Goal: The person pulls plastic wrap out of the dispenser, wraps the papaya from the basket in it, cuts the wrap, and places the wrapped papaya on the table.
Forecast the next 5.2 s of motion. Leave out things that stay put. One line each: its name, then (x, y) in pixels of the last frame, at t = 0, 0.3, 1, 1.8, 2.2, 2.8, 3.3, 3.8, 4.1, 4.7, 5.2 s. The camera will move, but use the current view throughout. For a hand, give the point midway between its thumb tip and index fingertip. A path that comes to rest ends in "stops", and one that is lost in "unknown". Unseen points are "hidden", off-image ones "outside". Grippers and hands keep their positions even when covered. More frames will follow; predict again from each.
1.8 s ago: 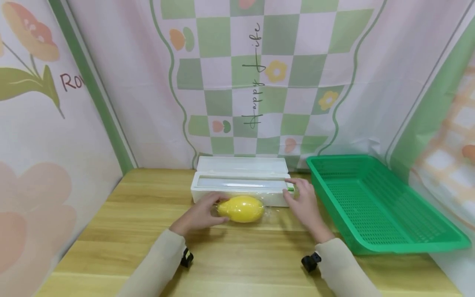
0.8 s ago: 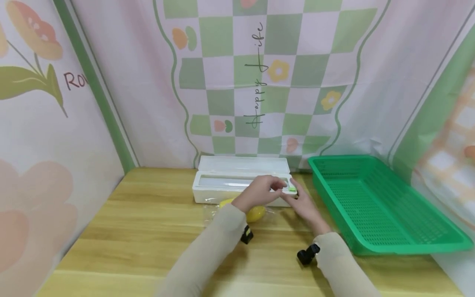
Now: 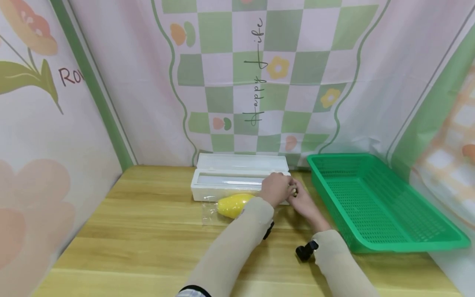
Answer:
left hand: (303, 187) (298, 187) (294, 187) (290, 187) (290, 188) (285, 188) (278, 188) (276, 188) (271, 188) (261, 188) (254, 187)

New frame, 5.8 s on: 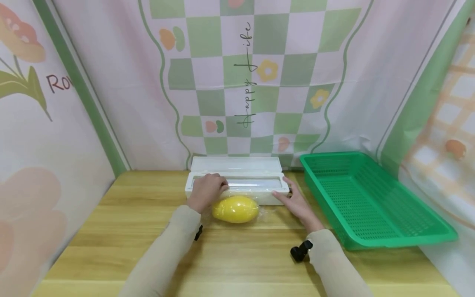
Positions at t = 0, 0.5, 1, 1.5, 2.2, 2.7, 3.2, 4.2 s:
left hand: (238, 187) (230, 188) (224, 188) (219, 188) (212, 188) (209, 188) (206, 189) (204, 188)

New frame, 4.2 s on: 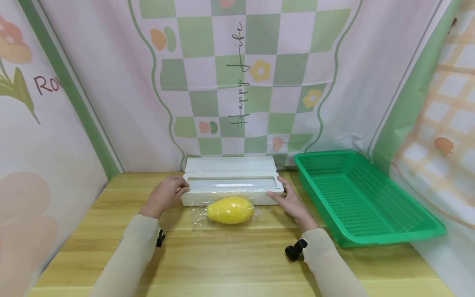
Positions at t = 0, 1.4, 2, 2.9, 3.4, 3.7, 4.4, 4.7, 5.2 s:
left hand: (198, 189) (198, 188) (231, 206) stops
right hand: (284, 183) (285, 182) (254, 207) (251, 207) stops

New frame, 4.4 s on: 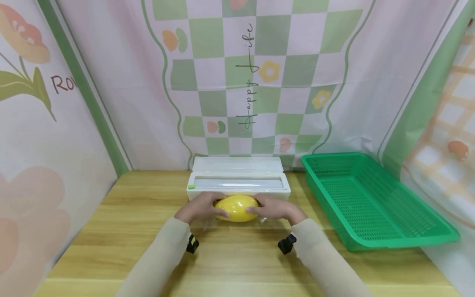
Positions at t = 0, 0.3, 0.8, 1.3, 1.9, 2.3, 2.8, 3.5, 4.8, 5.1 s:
yellow papaya: (237, 208) (237, 209) (238, 208) (238, 210) (238, 215) (237, 214) (238, 218) (240, 222) (244, 222) (244, 222)
clear plastic wrap sheet: (237, 207) (237, 208) (238, 208) (238, 209) (238, 214) (237, 214) (239, 218) (244, 225) (244, 230) (244, 231)
left hand: (241, 210) (240, 210) (239, 207) (238, 209) (235, 211) (241, 204) (237, 208) (232, 208) (242, 241) (246, 251)

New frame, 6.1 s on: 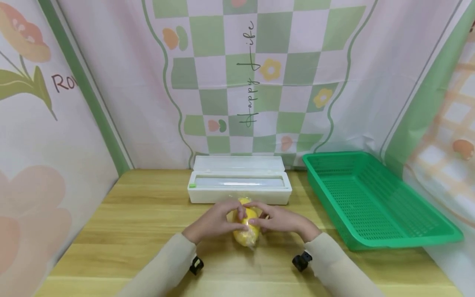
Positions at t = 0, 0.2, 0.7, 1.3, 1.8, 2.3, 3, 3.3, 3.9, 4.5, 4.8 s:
left hand: (256, 226) (259, 223) (257, 225) (256, 224) (255, 228) (256, 230) (258, 226) (258, 220) (247, 210) (257, 209) (257, 205)
right hand: (257, 212) (261, 209) (271, 252) (263, 228) (264, 226) (263, 227) (264, 227) (265, 227) (260, 218) (257, 222) (256, 222)

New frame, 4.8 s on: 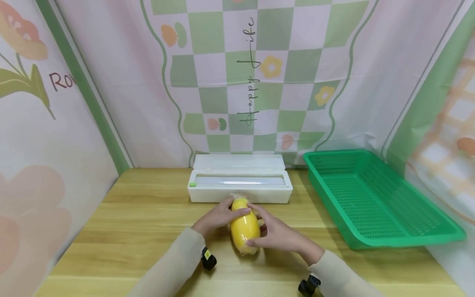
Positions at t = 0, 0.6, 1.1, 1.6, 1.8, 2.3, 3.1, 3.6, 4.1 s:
left hand: (258, 204) (255, 196) (256, 197) (258, 215) (258, 216) unknown
right hand: (257, 221) (257, 221) (258, 219) (257, 218) (257, 216) (265, 221) (270, 212) (264, 209) (262, 212)

